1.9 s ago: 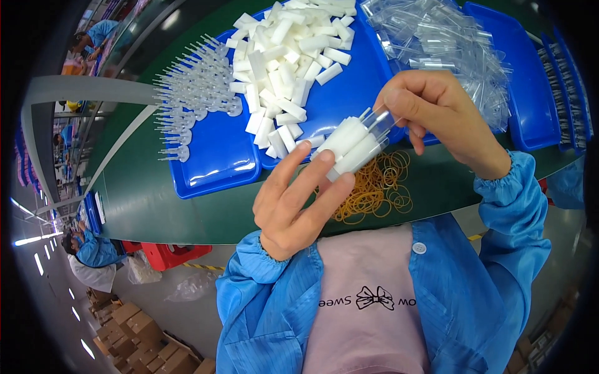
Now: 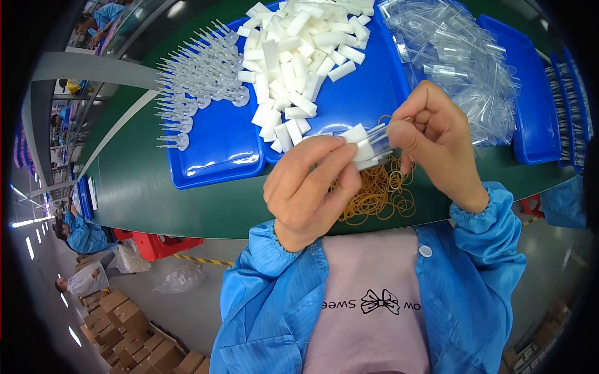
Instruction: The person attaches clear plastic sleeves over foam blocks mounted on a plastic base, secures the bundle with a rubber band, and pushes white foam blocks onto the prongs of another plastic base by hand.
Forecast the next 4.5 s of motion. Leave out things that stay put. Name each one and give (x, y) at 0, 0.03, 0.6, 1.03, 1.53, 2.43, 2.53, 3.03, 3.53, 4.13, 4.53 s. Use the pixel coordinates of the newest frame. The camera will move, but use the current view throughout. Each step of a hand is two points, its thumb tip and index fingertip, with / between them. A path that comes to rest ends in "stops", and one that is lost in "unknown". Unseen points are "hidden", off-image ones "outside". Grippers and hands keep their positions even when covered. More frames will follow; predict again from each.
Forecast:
pronged plastic base with foam blocks: (359, 148) (359, 147) (358, 137) (367, 147) (377, 159) (341, 140) (335, 137) (332, 135) (354, 144) (366, 150) (365, 155)
clear plastic sleeve: (380, 139) (380, 139) (405, 129) (414, 153) (393, 175) (355, 147) (349, 142) (335, 140) hidden hidden hidden
clear plastic sleeve: hidden hidden hidden hidden hidden hidden hidden (432, 112) (443, 100) (409, 125) (403, 139)
left hand: (343, 163)/(344, 147) (343, 162)/(345, 147) (346, 174)/(324, 129) (351, 182)/(329, 140) (357, 197)/(343, 156) (329, 176)/(298, 118) (324, 171)/(291, 115) (320, 168)/(290, 116) (339, 177)/(313, 130) (346, 184)/(339, 151) (362, 181)/(347, 150)
right hand: (390, 130)/(402, 123) (389, 131)/(400, 123) (430, 123)/(419, 107) (437, 154)/(442, 138) (423, 188)/(426, 173) (435, 116)/(436, 96) (429, 113)/(433, 98) (423, 115)/(426, 102) (460, 96)/(446, 64) (423, 124)/(417, 92) (413, 147)/(416, 109)

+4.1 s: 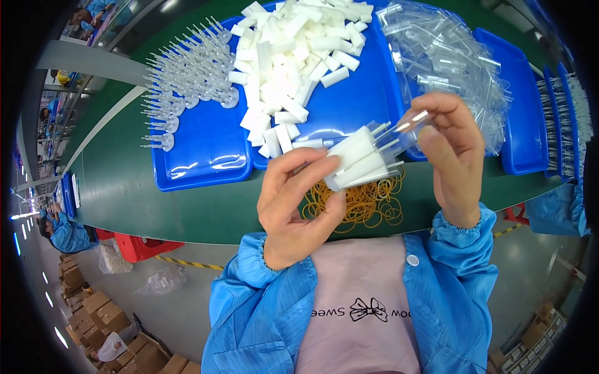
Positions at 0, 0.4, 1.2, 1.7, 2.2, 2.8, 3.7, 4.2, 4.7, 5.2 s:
pronged plastic base with foam blocks: (358, 159) (357, 164) (352, 186) (352, 170) (367, 158) (380, 175) (365, 181) (347, 164) (357, 168) (358, 169)
clear plastic sleeve: (403, 136) (398, 150) (384, 173) (390, 160) (404, 168) (391, 190) (368, 191) hidden hidden hidden
clear plastic sleeve: hidden hidden hidden hidden hidden hidden (434, 123) (424, 118) (435, 149) (404, 156)
left hand: (335, 192)/(331, 160) (352, 190)/(339, 158) (342, 188)/(339, 171) (352, 185)/(330, 143) (351, 189)/(335, 144) (356, 206)/(347, 168) (357, 214)/(347, 165) (343, 194)/(314, 137) (355, 202)/(331, 148) (356, 201)/(338, 168)
right hand: (417, 135)/(413, 103) (407, 158)/(413, 120) (405, 182)/(407, 148) (405, 171)/(409, 140) (428, 167)/(426, 151) (415, 190)/(419, 173) (400, 205)/(403, 180) (428, 124)/(434, 113) (457, 150)/(448, 117) (423, 162)/(419, 134)

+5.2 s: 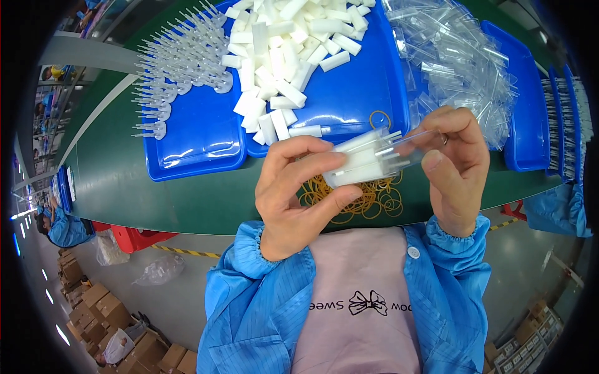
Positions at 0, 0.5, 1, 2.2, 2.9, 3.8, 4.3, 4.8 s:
pronged plastic base with foam blocks: (359, 160) (355, 164) (351, 169) (355, 153) (371, 163) (376, 163) (367, 160) (317, 169)
clear plastic sleeve: (412, 150) (395, 162) (396, 170) (399, 162) (382, 180) (385, 185) hidden hidden
left hand: (356, 193)/(339, 159) (347, 189)/(340, 163) (343, 181)/(340, 166) (343, 191)/(319, 139) (357, 204)/(336, 150) (363, 220)/(334, 173) (364, 204)/(335, 141) (363, 192)/(344, 154)
right hand: (430, 156)/(426, 126) (409, 168)/(418, 136) (405, 176)/(414, 145) (422, 168)/(429, 152) (401, 190)/(414, 175) (408, 188)/(424, 155) (396, 184)/(408, 163) (378, 176)/(391, 131)

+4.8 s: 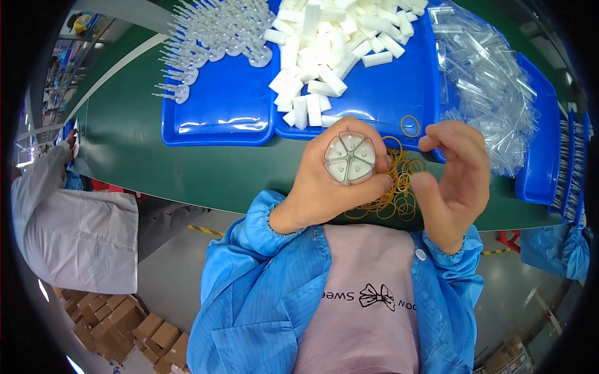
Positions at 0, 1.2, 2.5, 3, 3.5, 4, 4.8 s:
pronged plastic base with foam blocks: (350, 158) (339, 182) (340, 172) (348, 181) (394, 188) (402, 157) (450, 194)
yellow rubber band: hidden (419, 166) (366, 199) (393, 183) (384, 187) (395, 161) hidden
left hand: (391, 189)/(380, 149) (373, 204)/(367, 173) (372, 216)/(371, 174) (301, 217)/(378, 161) (420, 217)/(401, 103) (400, 179)/(386, 90) (294, 124)/(339, 110)
right hand: (410, 176)/(433, 136) (443, 143)/(428, 153) (401, 228)/(404, 210) (447, 203)/(431, 135) (387, 203)/(386, 172) (388, 188)/(407, 150) (449, 201)/(458, 181)

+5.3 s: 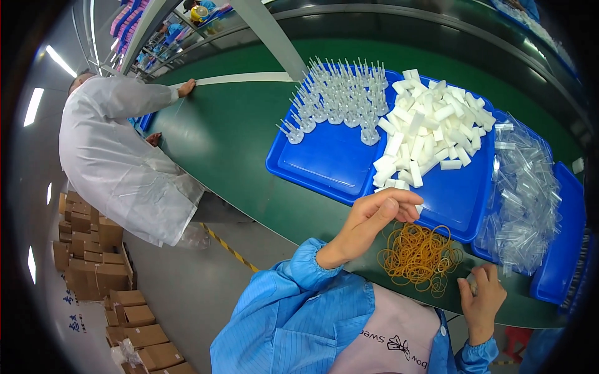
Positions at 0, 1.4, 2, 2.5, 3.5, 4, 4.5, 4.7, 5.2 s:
pronged plastic base with foam blocks: (473, 283) (481, 296) (484, 298) (478, 276) (472, 258) (468, 255) (468, 252) stops
yellow rubber band: hidden hidden (489, 291) (484, 265) (473, 251) (468, 250) (466, 248) (463, 245) (466, 242)
left hand: (393, 200)/(417, 202) (308, 369)/outside (353, 356)/(374, 356) (448, 293)/(484, 251) (448, 282)/(477, 223) (462, 251)/(472, 226) (466, 248)/(475, 233) (464, 247)/(471, 222) (465, 244)/(472, 226)
right hand: (464, 283)/(474, 275) (477, 287)/(482, 291) (496, 291)/(486, 287) (519, 247)/(489, 216) (458, 281)/(485, 245) (453, 274)/(487, 236) (452, 270)/(482, 236) stops

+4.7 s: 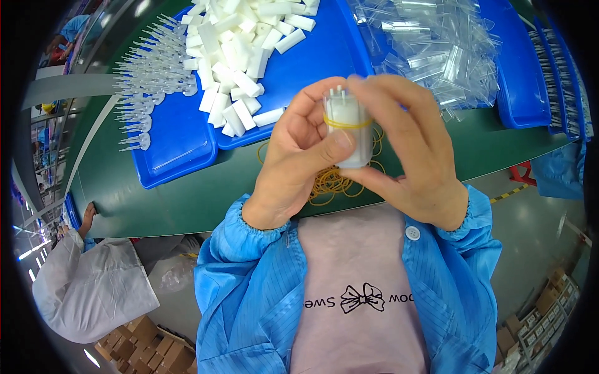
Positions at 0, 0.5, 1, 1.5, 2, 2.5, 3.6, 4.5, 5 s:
pronged plastic base with foam blocks: (347, 128) (351, 126) (352, 125) (372, 166) (520, 24) outside hidden hidden hidden
yellow rubber band: (347, 125) (349, 118) (353, 109) (374, 174) (532, 27) hidden hidden hidden hidden
clear pronged plastic base: (186, 86) (186, 86) (186, 86) (186, 86) (186, 86) (186, 86) (177, 123) (195, 66) (196, 54)
left hand: (344, 129)/(347, 85) (342, 124)/(352, 89) (336, 122)/(361, 101) (358, 158)/(377, 118) (277, 153)/(282, 121) (175, 117)/(174, 112) (189, 139)/(182, 131) (208, 72)/(206, 72) (209, 48)/(212, 54)
right hand: (359, 159)/(359, 93) (361, 156)/(358, 90) (365, 153)/(358, 85) (397, 209)/(382, 105) (526, 27)/(530, 18) outside (142, 303)/(115, 240) (239, 27)/(240, 24) outside

